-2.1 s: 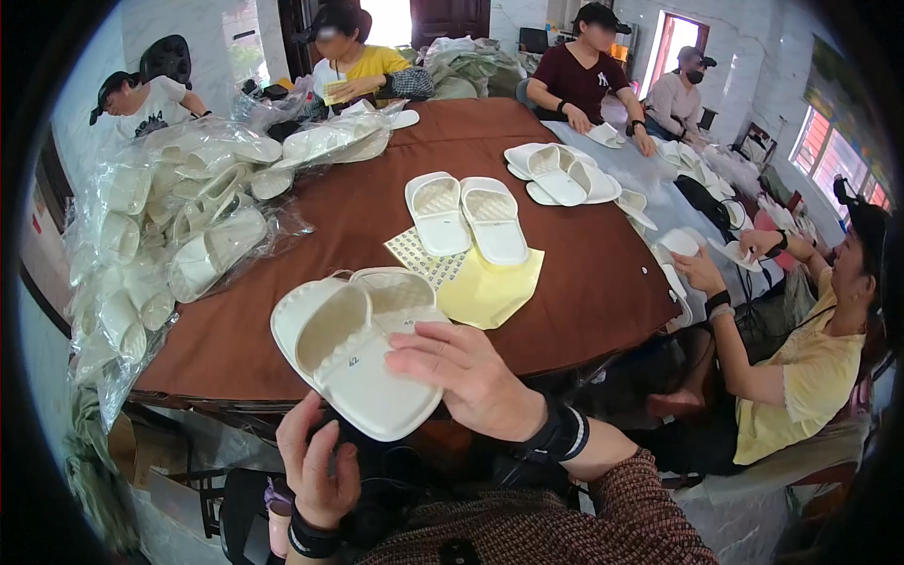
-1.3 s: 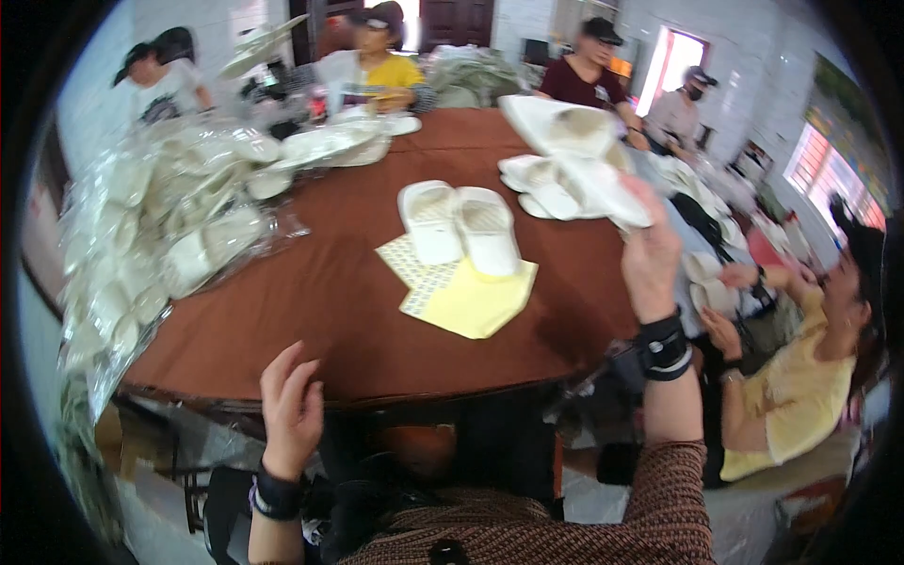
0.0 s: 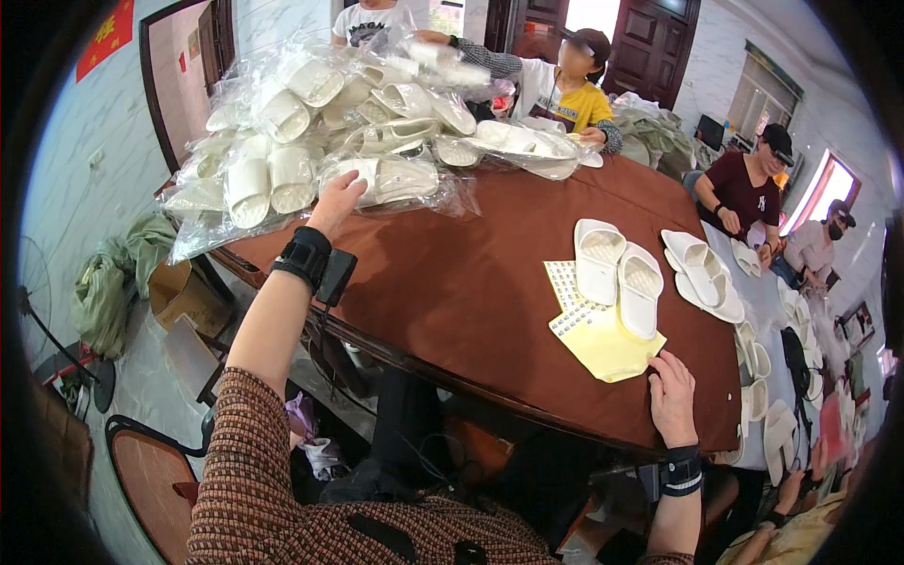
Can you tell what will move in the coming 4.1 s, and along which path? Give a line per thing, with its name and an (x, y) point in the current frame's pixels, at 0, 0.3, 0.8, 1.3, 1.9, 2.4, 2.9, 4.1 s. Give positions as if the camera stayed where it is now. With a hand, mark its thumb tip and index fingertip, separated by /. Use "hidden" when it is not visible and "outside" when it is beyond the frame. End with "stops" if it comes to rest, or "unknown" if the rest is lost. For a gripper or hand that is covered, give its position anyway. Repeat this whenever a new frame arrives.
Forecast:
clear plastic bag: (395, 184) (406, 182) (457, 234) (470, 224) (494, 140) (495, 91) (480, 55) (356, 237)
white slide slipper: hidden hidden hidden hidden (439, 137) (467, 110) (404, 198) (404, 198)
white slide slipper: hidden hidden hidden hidden (492, 170) (506, 184) (472, 194) (472, 194)
left hand: (365, 183)/(359, 171) (401, 198)/(406, 189) (364, 276)/(354, 257) (387, 218)/(376, 219) (473, 46)/(450, 46) outside outside (273, 236)/(271, 243)

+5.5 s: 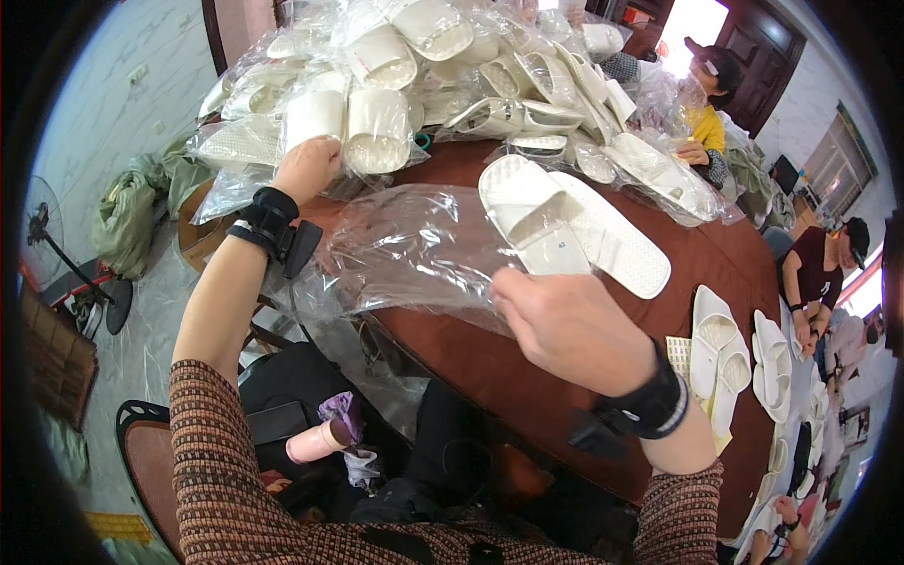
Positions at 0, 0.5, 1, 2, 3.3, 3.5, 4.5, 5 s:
clear plastic bag: (410, 254) (383, 241) (399, 266) (410, 267) (402, 265) stops
white slide slipper: (533, 219) (533, 219) (533, 219) (533, 219) (532, 384) (525, 380) (564, 382) (561, 353)
white slide slipper: (614, 237) (614, 237) (603, 219) (701, 249) (644, 417) (632, 413) (639, 421) (623, 397)
left hand: (335, 154)/(331, 157) (332, 195)/(331, 195) (306, 181)/(310, 175) (469, 404)/(487, 375) (560, 416)/(564, 387) (556, 411)/(558, 373) (564, 466)/(586, 439) (589, 469)/(612, 450)
right hand: (509, 304)/(515, 301) (435, 263)/(444, 263) (583, 234)/(587, 206) (756, 296)/(758, 280) (644, 496)/(655, 478) (616, 495)/(626, 473) (667, 463)/(675, 446) (654, 426)/(651, 417)

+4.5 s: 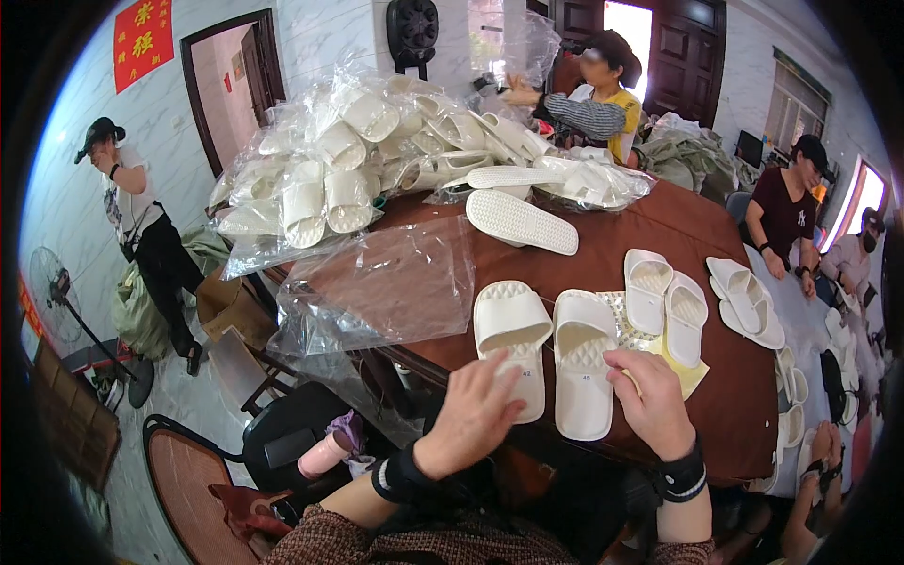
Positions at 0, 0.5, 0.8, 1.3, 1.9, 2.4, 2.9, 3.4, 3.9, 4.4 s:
white slide slipper: (511, 346) (505, 324) (506, 330) (509, 337) (508, 337) (507, 337) (507, 337) stops
left hand: (514, 404)/(517, 367) (548, 415)/(561, 389) (549, 418)/(561, 393) (553, 430)/(563, 405) stops
right hand: (610, 381)/(609, 360) (605, 366)/(599, 358) (605, 373)/(598, 367) (600, 376)/(595, 370) stops

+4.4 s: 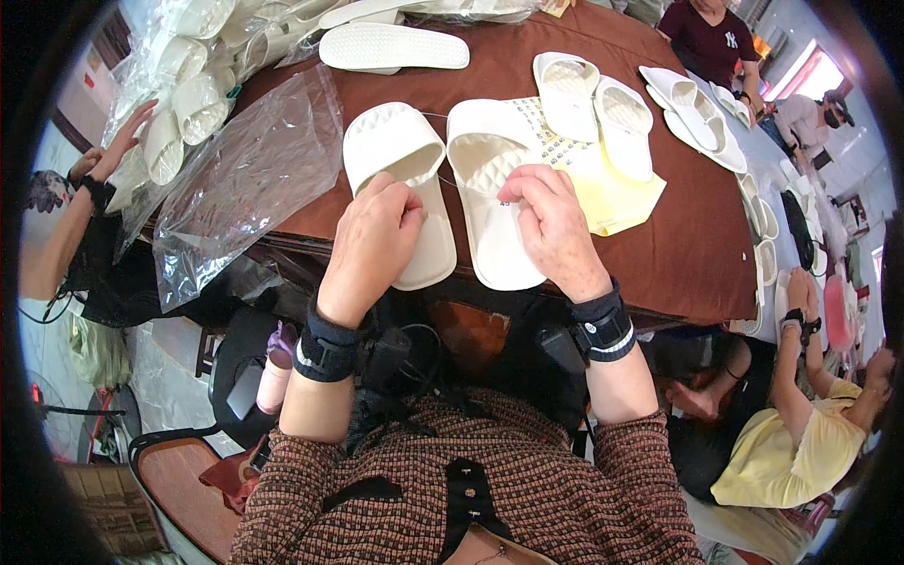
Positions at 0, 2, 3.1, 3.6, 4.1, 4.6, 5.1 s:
left hand: (415, 210)/(407, 206) (412, 212)/(406, 208) (397, 205)/(394, 199) (378, 218)/(387, 204) (399, 255)/(413, 232) (384, 243)/(399, 224) (403, 260)/(417, 234)

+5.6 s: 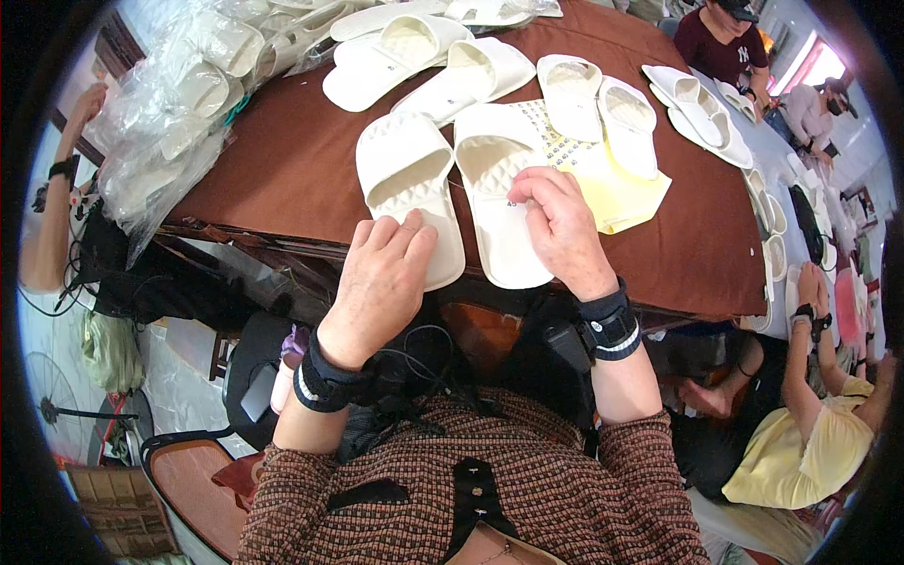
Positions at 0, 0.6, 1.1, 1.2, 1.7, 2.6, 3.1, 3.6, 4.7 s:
white slide slipper: (410, 194) (404, 196) (407, 195) (405, 195) (405, 194) (408, 199) (401, 199) (384, 204) (567, 130)
white slide slipper: (503, 192) (499, 192) (501, 193) (499, 193) (498, 192) (501, 191) (505, 190) (500, 183) (617, 178)
left hand: (414, 259)/(427, 234) (394, 242)/(404, 217) (410, 244)/(416, 216) (409, 244)/(415, 216) (409, 245)/(415, 217) (376, 245)/(375, 244) (390, 267)/(404, 256) (367, 271)/(388, 262) (514, 290)/(505, 282)
right hand: (535, 207)/(519, 198) (533, 209)/(518, 201) (533, 207)/(518, 202) (531, 208)/(517, 203) (531, 205)/(518, 201) (535, 206)/(521, 197) (543, 208)/(530, 200) (509, 290)/(480, 234) (677, 215)/(678, 176)

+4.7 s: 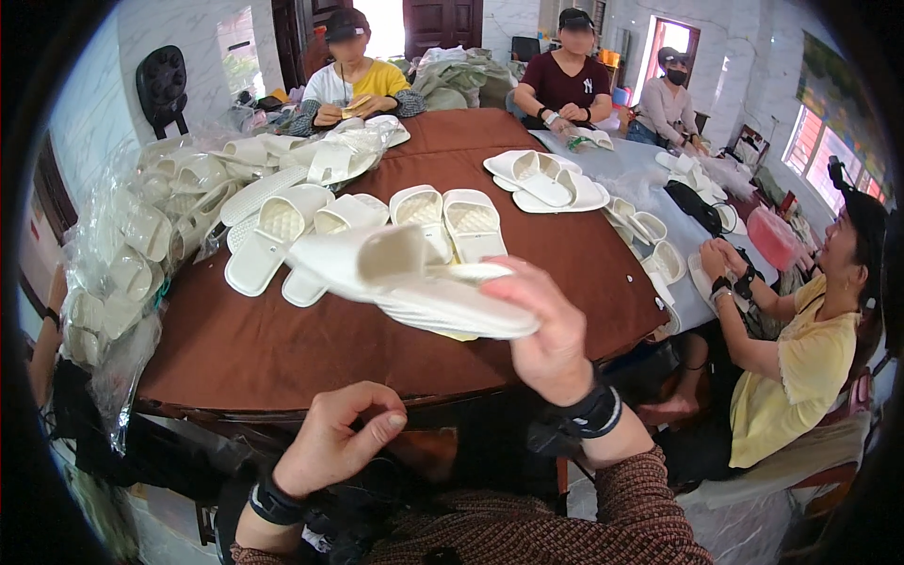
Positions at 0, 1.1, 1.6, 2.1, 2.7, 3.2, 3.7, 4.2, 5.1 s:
white slide slipper: (403, 278) (552, 197) stops
white slide slipper: (445, 304) (612, 213) stops
white slide slipper: (336, 233) (348, 237) (342, 245) (343, 256) (388, 329) (378, 321) (378, 321) (399, 334) (421, 321)
white slide slipper: (274, 237) (274, 237) (274, 237) (363, 271) (326, 291) (333, 282) (340, 284) (342, 303) (338, 334)
left hand: (400, 412)/(395, 408) (330, 298)/(307, 267) (324, 290)/(306, 265) (284, 329)/(284, 293) (337, 398)/(330, 344) (300, 315)/(288, 286) (310, 330)/(296, 299) (326, 361)/(299, 332) (360, 394)/(334, 363)
right hand: (508, 307)/(488, 282) (535, 304)/(533, 287) (540, 292)/(540, 284) (546, 284)/(543, 279) (550, 283)/(547, 279) (549, 285)/(547, 280) (546, 287)/(544, 280) (466, 350)/(466, 307) (441, 300)/(409, 270)

